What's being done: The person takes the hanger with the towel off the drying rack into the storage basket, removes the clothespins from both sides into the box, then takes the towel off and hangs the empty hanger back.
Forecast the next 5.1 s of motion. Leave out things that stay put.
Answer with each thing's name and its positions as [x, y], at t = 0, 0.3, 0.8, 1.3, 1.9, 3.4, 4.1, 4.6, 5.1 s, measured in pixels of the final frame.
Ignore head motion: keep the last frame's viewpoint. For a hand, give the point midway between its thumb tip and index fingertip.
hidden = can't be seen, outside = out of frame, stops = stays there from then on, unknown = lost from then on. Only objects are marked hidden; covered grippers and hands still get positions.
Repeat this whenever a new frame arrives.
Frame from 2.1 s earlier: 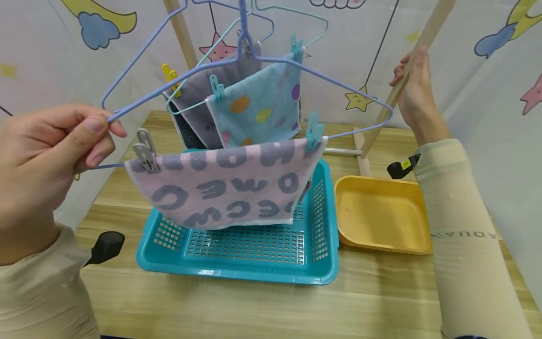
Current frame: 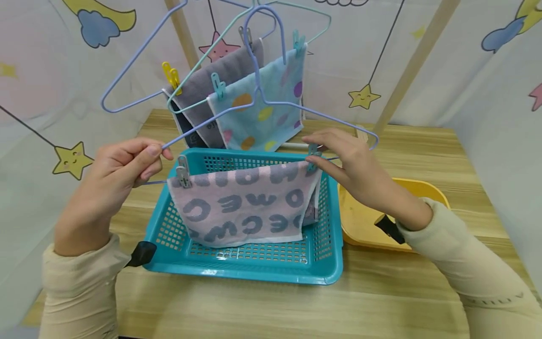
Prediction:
lavender-blue wire hanger: [259, 103] [261, 104] [258, 100] [265, 106] [265, 106] [272, 106] [275, 107] stops
pink towel with gray letters: [246, 202] [246, 203] [247, 201] [250, 203] [251, 203] [250, 207] [250, 213] [249, 214] [249, 210]
teal clothespin: [313, 153] [313, 155] [314, 158] [324, 156] [369, 175] [354, 230] stops
gray clothespin: [183, 171] [185, 171] [186, 170] [191, 173] [192, 171] [196, 168] [198, 169] [199, 171] [214, 164]
left hand: [162, 156] [163, 157] [166, 155] [172, 157] [174, 156] [177, 154] stops
right hand: [302, 152] [306, 154] [317, 154] [332, 151] [363, 173] [219, 159] [190, 167] [190, 170] [209, 163]

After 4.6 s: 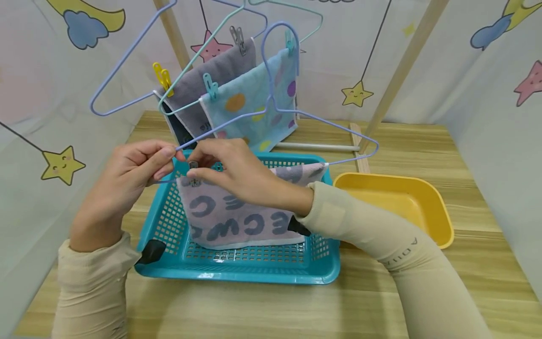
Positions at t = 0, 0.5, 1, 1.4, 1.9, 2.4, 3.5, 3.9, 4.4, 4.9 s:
lavender-blue wire hanger: [272, 109] [272, 109] [270, 109] [270, 108] [271, 107] [269, 107] [265, 102] [264, 97] stops
pink towel with gray letters: [246, 215] [246, 210] [248, 206] [248, 204] [249, 205] [247, 205] [245, 204] [245, 195] [249, 174] [267, 165]
gray clothespin: [194, 172] [210, 165] [300, 160] [365, 173] [372, 215] stops
right hand: [185, 172] [204, 165] [291, 165] [358, 170] [355, 162] [283, 167] [260, 169] [260, 158] [262, 135] [270, 108]

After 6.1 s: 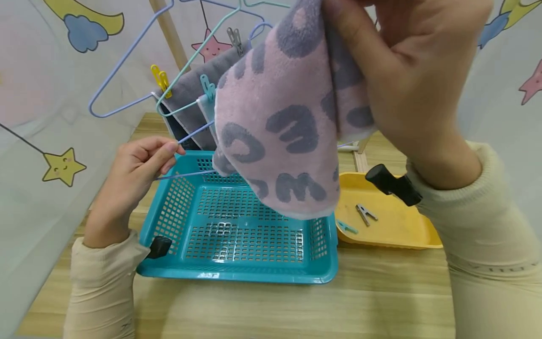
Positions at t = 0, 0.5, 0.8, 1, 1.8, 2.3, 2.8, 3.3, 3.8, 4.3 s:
lavender-blue wire hanger: [199, 130] [248, 103] [256, 95] [255, 95] [259, 93] [258, 90] [261, 87] [266, 80] [276, 53] [302, 24]
left hand: [176, 151] [174, 151] [172, 149] [172, 150] [176, 148] [176, 146] [179, 143] [182, 135] [189, 117] [205, 95]

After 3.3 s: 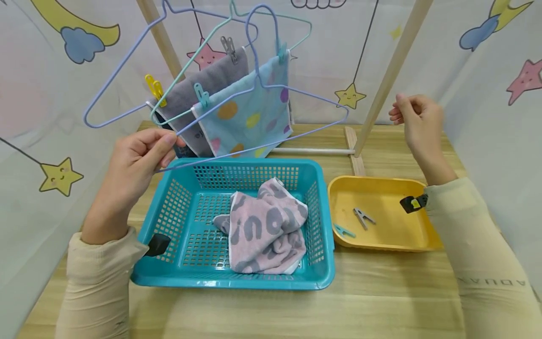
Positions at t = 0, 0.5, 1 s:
lavender-blue wire hanger: [258, 87] [266, 61] [290, 33]
left hand: [175, 143] [182, 125] [197, 103]
right hand: [386, 104] [392, 66] [389, 60]

